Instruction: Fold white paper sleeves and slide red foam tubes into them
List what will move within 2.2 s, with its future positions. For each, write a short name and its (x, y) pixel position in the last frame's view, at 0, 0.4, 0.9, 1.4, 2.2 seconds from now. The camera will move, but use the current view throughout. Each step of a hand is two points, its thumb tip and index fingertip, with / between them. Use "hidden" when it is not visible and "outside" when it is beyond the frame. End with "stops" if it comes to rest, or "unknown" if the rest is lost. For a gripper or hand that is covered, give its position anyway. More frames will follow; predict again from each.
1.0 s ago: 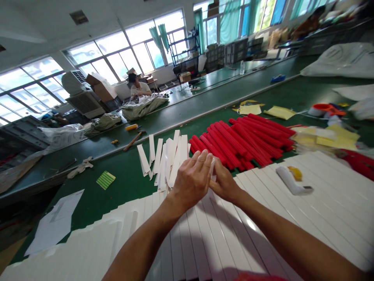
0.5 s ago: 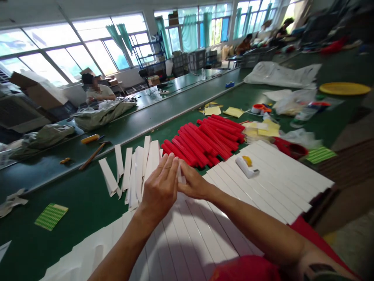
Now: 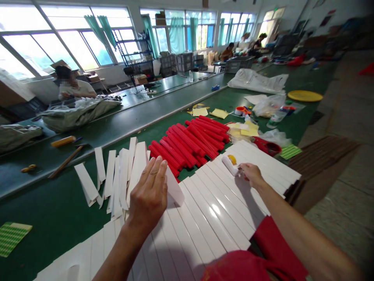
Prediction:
white paper sleeve box: (172, 186) (171, 188) (163, 189) (162, 187) (158, 180)
left hand: (164, 178)/(168, 162) (163, 181)/(168, 165) (159, 179)/(161, 165) (163, 179)/(164, 165) (163, 184)/(161, 168)
right hand: (238, 163)/(238, 167) (239, 162)/(237, 164) (236, 171)/(241, 175) (201, 170)/(204, 169) (157, 175)/(169, 178)

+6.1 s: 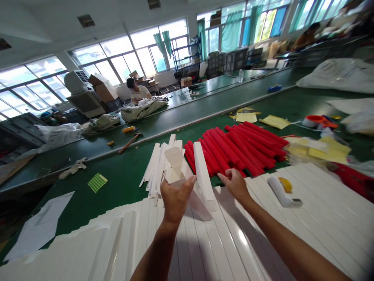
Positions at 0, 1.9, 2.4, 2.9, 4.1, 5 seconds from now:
white paper sleeve box: (186, 186) (205, 191) (199, 181) (195, 191) (197, 197) (204, 194)
left hand: (196, 175)/(185, 169) (223, 187)/(195, 168) (214, 188)/(187, 172) (188, 178)/(185, 170) (194, 182)/(199, 168) (198, 182)/(208, 170)
right hand: (217, 176)/(222, 175) (195, 168)/(200, 159) (206, 172)/(199, 174) (195, 168)/(192, 167) (187, 186)/(189, 158) (293, 189)/(293, 197)

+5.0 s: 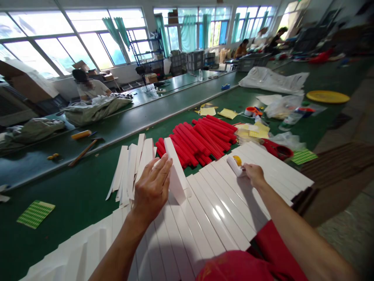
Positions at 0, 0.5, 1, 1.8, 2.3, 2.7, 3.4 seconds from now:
white paper sleeve box: (174, 183) (174, 182) (163, 186) (165, 179) (168, 175) (162, 174) outside
white paper sleeve box: (176, 162) (176, 162) (176, 162) (176, 162) (176, 162) (176, 162) (168, 162)
left hand: (169, 173)/(176, 159) (166, 174)/(173, 160) (161, 169)/(163, 156) (169, 171)/(154, 151) (167, 182)/(166, 163) (165, 172)/(148, 165) (105, 249)/(103, 234)
right hand: (242, 162)/(243, 167) (245, 167)/(245, 171) (230, 172)/(235, 176) (163, 165)/(171, 164) (167, 166)/(177, 167) (167, 195)/(170, 189) (179, 173)/(169, 175)

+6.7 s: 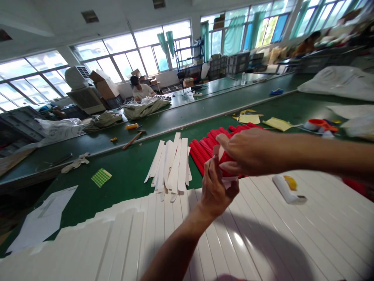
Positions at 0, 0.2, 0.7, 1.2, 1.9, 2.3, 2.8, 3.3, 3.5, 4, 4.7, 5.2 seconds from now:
white paper sleeve box: (227, 180) (217, 172) (213, 174) (212, 176) (213, 180) (212, 181) (214, 179) (218, 180) (221, 182) (220, 184) (213, 183) (218, 172)
bunch of red foam tubes: (223, 160) (215, 166) (214, 165) hidden hidden hidden hidden hidden hidden hidden hidden hidden
left hand: (236, 179)/(218, 156) (225, 174)/(208, 154) (208, 162)/(213, 152) (203, 165)/(210, 153) (211, 165)/(214, 155) (210, 169)/(216, 157) (211, 168)/(217, 156) (212, 168)/(219, 156) (214, 171)/(221, 157) (213, 172)/(220, 160) (215, 171)/(217, 158) (219, 170)/(216, 153)
right hand: (220, 137)/(230, 138) (217, 156)/(218, 144) (213, 159)/(208, 155) (222, 158)/(213, 156) (202, 175)/(206, 154) (200, 175)/(203, 151) (203, 179)/(204, 152) (305, 188)/(302, 191) (296, 187)/(297, 193) (302, 197)/(310, 200) (272, 193)/(278, 195) (222, 164)/(224, 167)

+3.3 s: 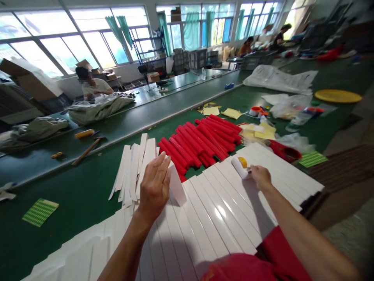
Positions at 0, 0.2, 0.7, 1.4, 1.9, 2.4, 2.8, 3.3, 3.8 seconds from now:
white paper sleeve box: (175, 184) (178, 185) (177, 188) (170, 189) (174, 176) (172, 174) (177, 175) (145, 244) (114, 280)
left hand: (169, 172)/(173, 158) (172, 174)/(175, 159) (170, 176)/(175, 162) (171, 175)/(172, 160) (176, 172)/(170, 155) (177, 173)/(175, 157) (179, 182)/(176, 164) (149, 195)/(136, 180) (121, 233)/(113, 216)
right hand: (252, 164)/(250, 168) (247, 165)/(247, 170) (250, 172)/(255, 174) (229, 177)/(234, 177) (174, 167)/(179, 168) (169, 171)/(183, 171) (176, 173)/(185, 172) (167, 213)/(171, 207) (156, 184)/(143, 182)

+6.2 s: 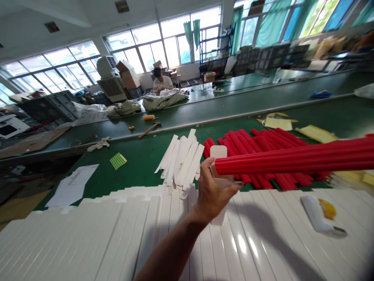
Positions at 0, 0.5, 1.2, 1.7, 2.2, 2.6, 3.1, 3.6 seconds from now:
white paper sleeve box: (221, 187) (240, 191) (234, 183) (234, 183) (230, 191) (232, 192) (231, 194) (227, 189)
left hand: (239, 184)/(212, 159) (260, 195)/(233, 165) (255, 191)/(229, 163) (250, 186)/(229, 157) (227, 168)/(227, 155) (235, 184)/(233, 162) (235, 174)/(241, 160) (231, 162)/(237, 153)

